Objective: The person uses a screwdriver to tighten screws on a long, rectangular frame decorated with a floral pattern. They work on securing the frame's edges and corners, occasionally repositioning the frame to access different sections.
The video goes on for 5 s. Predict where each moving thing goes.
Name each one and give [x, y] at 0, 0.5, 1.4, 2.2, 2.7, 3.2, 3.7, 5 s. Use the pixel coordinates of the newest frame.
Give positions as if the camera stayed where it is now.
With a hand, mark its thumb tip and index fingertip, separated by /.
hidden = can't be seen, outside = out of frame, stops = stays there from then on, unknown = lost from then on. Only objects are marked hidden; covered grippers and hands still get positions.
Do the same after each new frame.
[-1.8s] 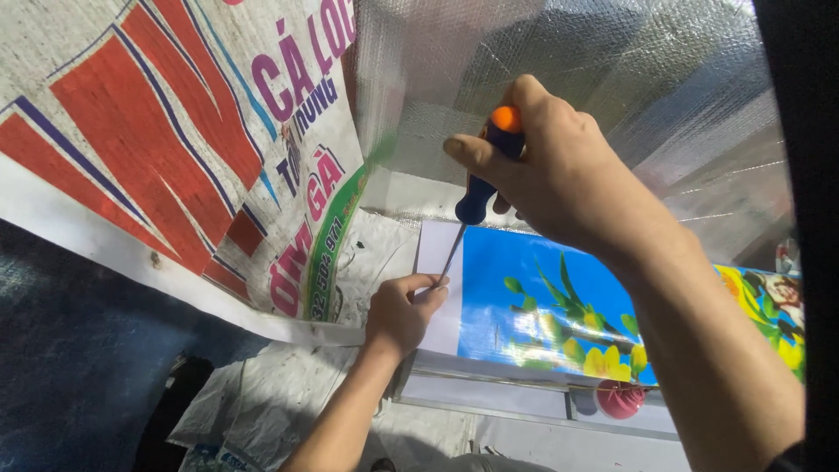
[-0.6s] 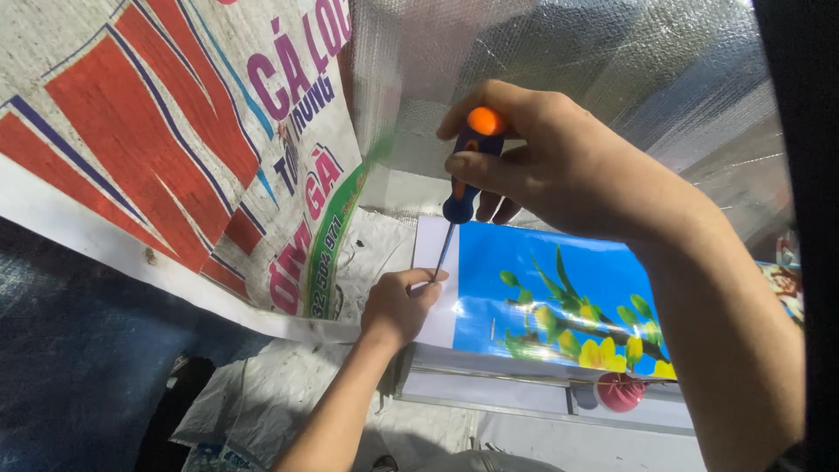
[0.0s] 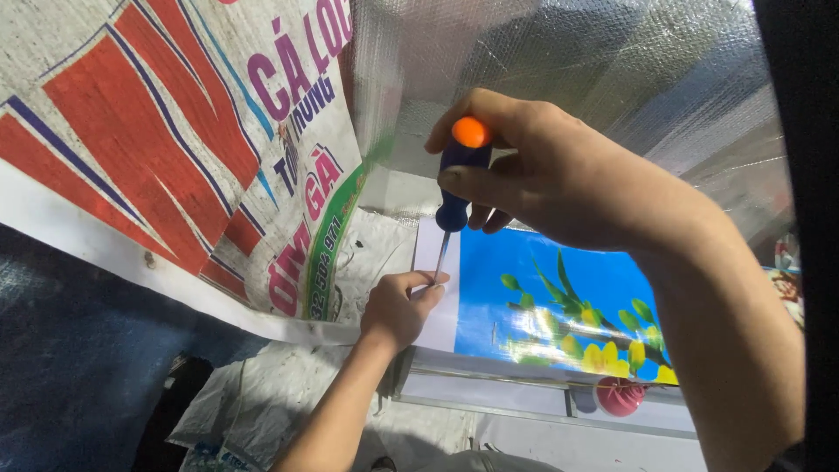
right hand: [451, 184]/[440, 152] [455, 185]/[449, 159] [447, 165]/[478, 142] [451, 160]/[460, 143] [447, 162]/[473, 136] [455, 179]/[459, 150] [443, 168]/[478, 142] [437, 170]/[460, 165]

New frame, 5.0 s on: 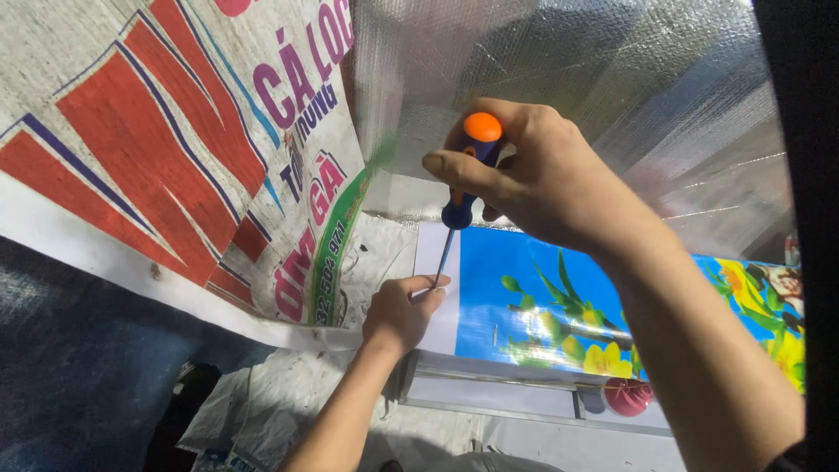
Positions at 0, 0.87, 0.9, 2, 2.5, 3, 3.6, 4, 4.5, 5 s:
blue and orange screwdriver: [463, 194] [472, 192] [472, 192] [455, 194] [455, 195] [476, 195] [462, 198] [461, 192] [479, 199] [460, 193]
left hand: [438, 297]/[445, 286] [440, 297]/[446, 286] [440, 297]/[446, 286] [481, 253]/[475, 246] [476, 231]/[481, 243] [493, 224]/[491, 257] [488, 206]/[476, 198] [475, 215]/[481, 171] [496, 215]/[496, 182] [504, 207]/[484, 187]
right hand: [430, 173]/[454, 167] [445, 134]/[493, 132] [448, 131]/[495, 131] [426, 130]/[457, 137] [426, 131]/[456, 138] [445, 74]/[416, 74] [452, 83]/[451, 118] [434, 114]/[435, 130] [485, 69]/[436, 126] [437, 111]/[443, 121]

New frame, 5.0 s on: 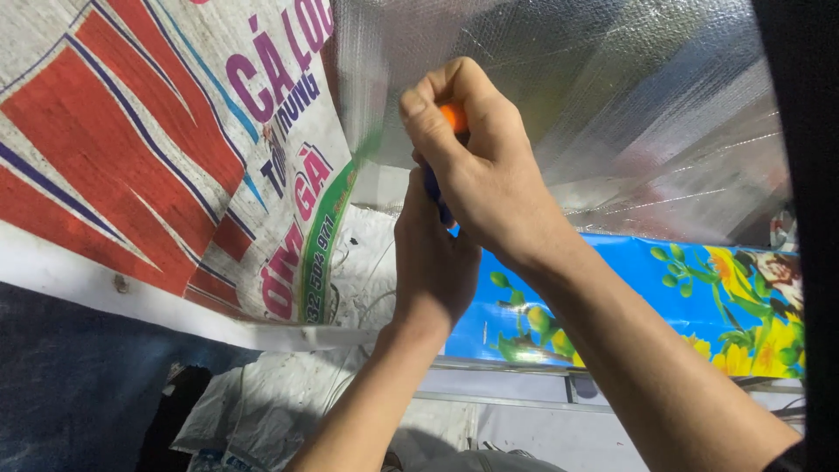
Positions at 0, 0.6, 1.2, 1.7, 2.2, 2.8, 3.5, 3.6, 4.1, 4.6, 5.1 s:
blue and orange screwdriver: [439, 190] [444, 195] [436, 199] [436, 197] [453, 198] [481, 200] [475, 201] [478, 202] [478, 196] [474, 204] [472, 190]
left hand: [486, 201]/[465, 182] [467, 208]/[454, 194] [469, 196]/[459, 176] [464, 197]/[446, 188] [483, 196]/[478, 170] [504, 207]/[495, 223] [510, 215]/[480, 200] [509, 205]/[476, 198] [497, 212]/[492, 202] [498, 213]/[492, 205] [522, 199]/[474, 125]
right hand: [407, 106]/[416, 116] [421, 178]/[408, 147] [413, 176]/[392, 106] [417, 186]/[437, 143] [404, 176]/[458, 134] [447, 76]/[411, 138] [481, 69]/[462, 137] [477, 71]/[459, 139] [495, 37]/[424, 126] [460, 68]/[432, 153] [503, 55]/[475, 118]

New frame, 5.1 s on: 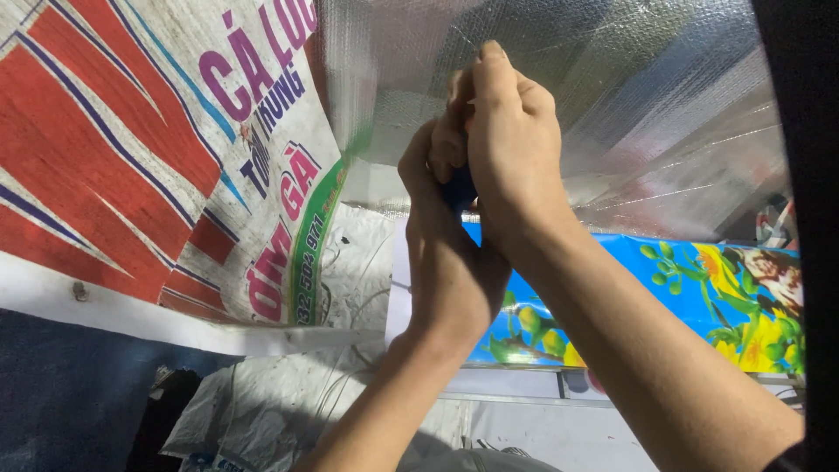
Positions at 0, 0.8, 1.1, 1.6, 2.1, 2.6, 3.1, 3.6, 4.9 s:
blue and orange screwdriver: [459, 191] [457, 189] [454, 190] [435, 184] [430, 192] [445, 187] [464, 188] [495, 175] [469, 277]
left hand: [511, 200]/[460, 125] [509, 175]/[451, 119] [508, 183]/[454, 119] [467, 178]/[442, 155] [445, 207]/[434, 154] [417, 289]/[404, 272] [421, 284]/[412, 286] [422, 283]/[406, 272] [417, 284]/[404, 271]
right hand: [488, 52]/[460, 117] [471, 60]/[423, 115] [462, 69]/[424, 119] [420, 103]/[421, 113] [418, 168]/[382, 98] [402, 147]/[468, 121] [432, 116]/[446, 127] [454, 103]/[463, 98] [443, 292]/[462, 284]

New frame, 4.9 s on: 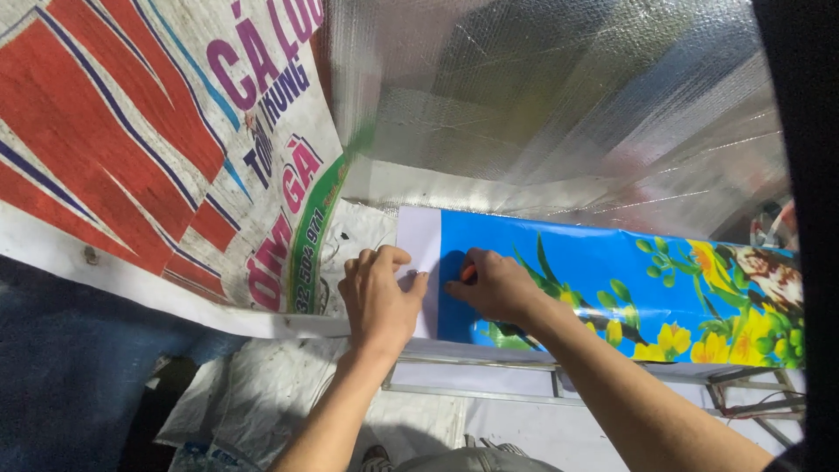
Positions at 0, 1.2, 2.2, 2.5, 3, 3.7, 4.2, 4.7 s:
left hand: [420, 279]/[408, 266] [414, 278]/[405, 273] [414, 280]/[411, 274] [416, 275]/[404, 272] [416, 278]/[409, 274] [417, 282]/[415, 277] [419, 273]/[385, 257] [419, 266]/[390, 259]

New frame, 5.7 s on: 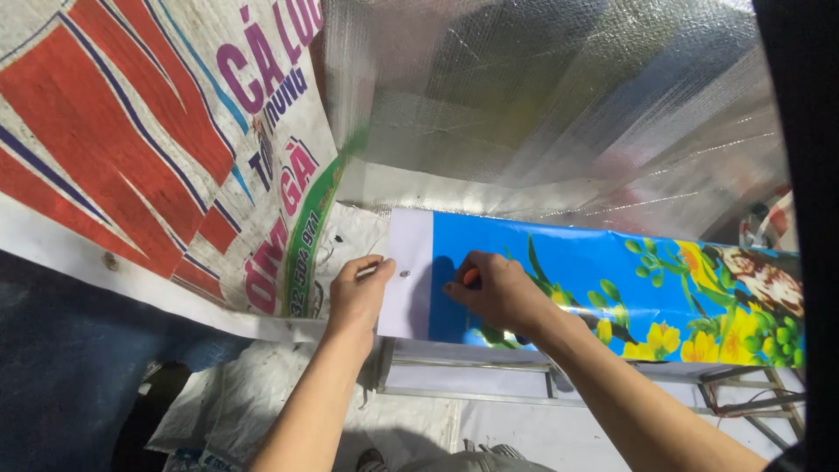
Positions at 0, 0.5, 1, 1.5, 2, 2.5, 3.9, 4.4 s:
blue and orange screwdriver: [472, 278] [581, 433] outside outside outside outside outside [688, 423]
left hand: [393, 258]/[380, 260] [475, 270]/[478, 260] [443, 273]/[445, 253] [378, 276]/[380, 270] [376, 273]/[370, 272] [380, 276]/[372, 274] [384, 273]/[374, 273] [550, 331]/[552, 296]
right hand: [446, 295]/[459, 288] [511, 412]/[520, 411] outside outside outside outside outside [701, 361]/[694, 371]

